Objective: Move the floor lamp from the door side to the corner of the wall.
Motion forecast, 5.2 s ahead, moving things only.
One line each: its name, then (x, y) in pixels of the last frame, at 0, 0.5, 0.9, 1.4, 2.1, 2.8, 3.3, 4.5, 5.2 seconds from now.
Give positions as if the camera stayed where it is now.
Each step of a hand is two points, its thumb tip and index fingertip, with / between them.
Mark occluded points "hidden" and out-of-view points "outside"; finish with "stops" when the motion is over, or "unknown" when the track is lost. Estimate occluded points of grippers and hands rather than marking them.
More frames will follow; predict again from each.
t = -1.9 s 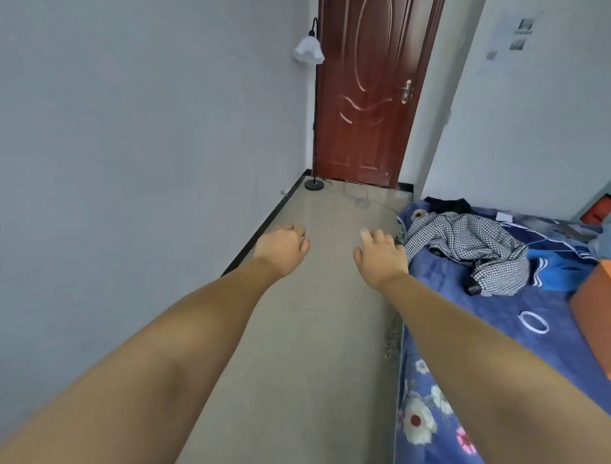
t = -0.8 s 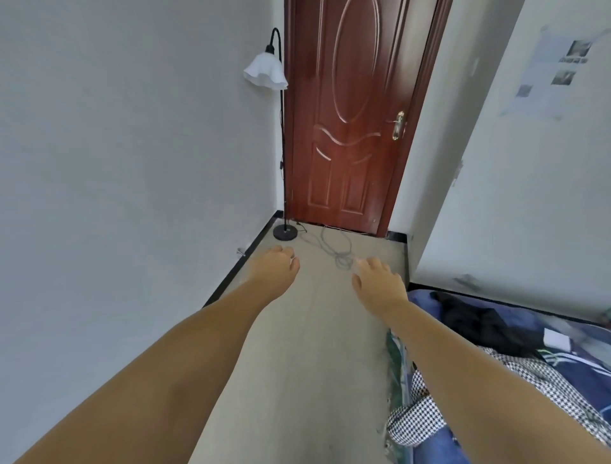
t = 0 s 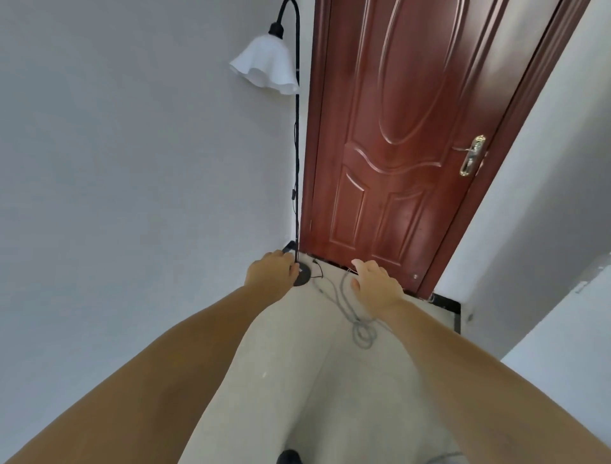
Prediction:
black floor lamp with white shade: (297, 158) (297, 158) (297, 158) (297, 158) (297, 158) (284, 172) (275, 176) outside hidden
black power cord with inline switch: (294, 195) (294, 195) (294, 195) (294, 195) (299, 205) (294, 194) (296, 195) (52, 442) hidden
left hand: (294, 261)/(288, 264) (319, 185)/(315, 190) (313, 174)/(310, 178) (296, 194)/(295, 198) (297, 198)/(299, 199) (302, 176)/(303, 174) (293, 178)/(296, 175) outside unknown
right hand: (354, 275)/(355, 265) (359, 192)/(361, 187) (339, 179)/(339, 177) (320, 196)/(320, 196) (302, 217)/(301, 221) (296, 197)/(294, 198) (292, 199)/(296, 195) (54, 433)/(71, 430) unknown

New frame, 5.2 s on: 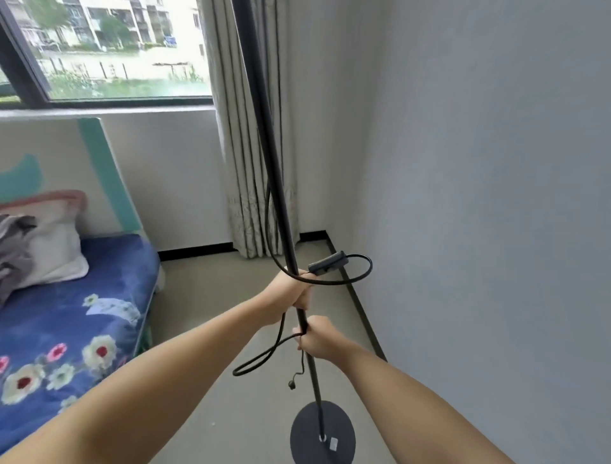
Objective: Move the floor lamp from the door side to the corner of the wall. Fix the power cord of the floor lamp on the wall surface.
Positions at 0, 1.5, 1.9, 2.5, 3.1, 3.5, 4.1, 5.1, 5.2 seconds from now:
black floor lamp with white shade: (284, 232) (323, 163) (326, 164) (310, 188) stops
black power cord with inline switch: (281, 330) (305, 184) (305, 186) (322, 223) (341, 212) (344, 207) (347, 211) stops
right hand: (299, 333)/(297, 345) (312, 184)/(310, 185) (313, 183)/(313, 189) (335, 239)/(335, 241) (341, 217)/(338, 218) (344, 207)/(344, 212) (346, 213)/(342, 219) (348, 222)/(343, 221) (348, 221)/(344, 221)

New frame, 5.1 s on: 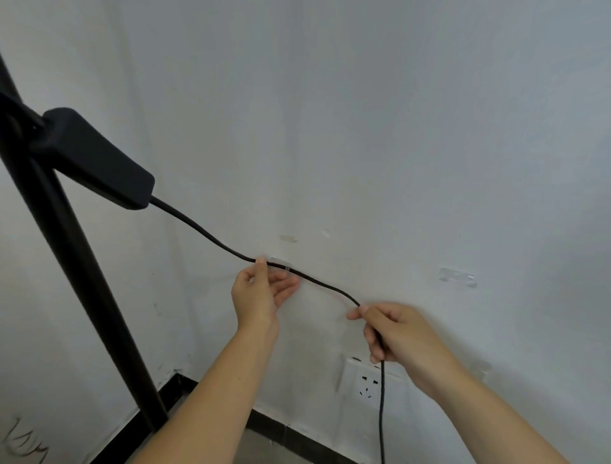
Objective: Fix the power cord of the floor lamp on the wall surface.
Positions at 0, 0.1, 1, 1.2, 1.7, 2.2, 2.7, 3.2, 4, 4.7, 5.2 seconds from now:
black power cord with inline switch: (320, 283) (324, 286) (353, 265) (359, 267) (380, 260) (384, 260) (381, 266) (378, 269) (367, 251) (375, 238) (376, 234)
left hand: (261, 256)/(271, 268) (262, 254)/(276, 270) (266, 255)/(283, 267) (266, 256)/(283, 267) (278, 258)/(289, 271) (283, 257)/(295, 274) (282, 264)/(290, 276) (267, 256)/(272, 271) (285, 299)/(288, 301) (358, 441)/(362, 453) (358, 440)/(360, 449)
right hand: (361, 308)/(345, 320) (369, 307)/(355, 317) (467, 262)/(489, 285) (489, 293)/(477, 316) (464, 371)/(444, 392) (488, 379)/(480, 403) (483, 389)/(463, 401) (493, 384)/(473, 408) (389, 431)/(384, 439) (392, 435)/(387, 439) (392, 437)/(388, 443)

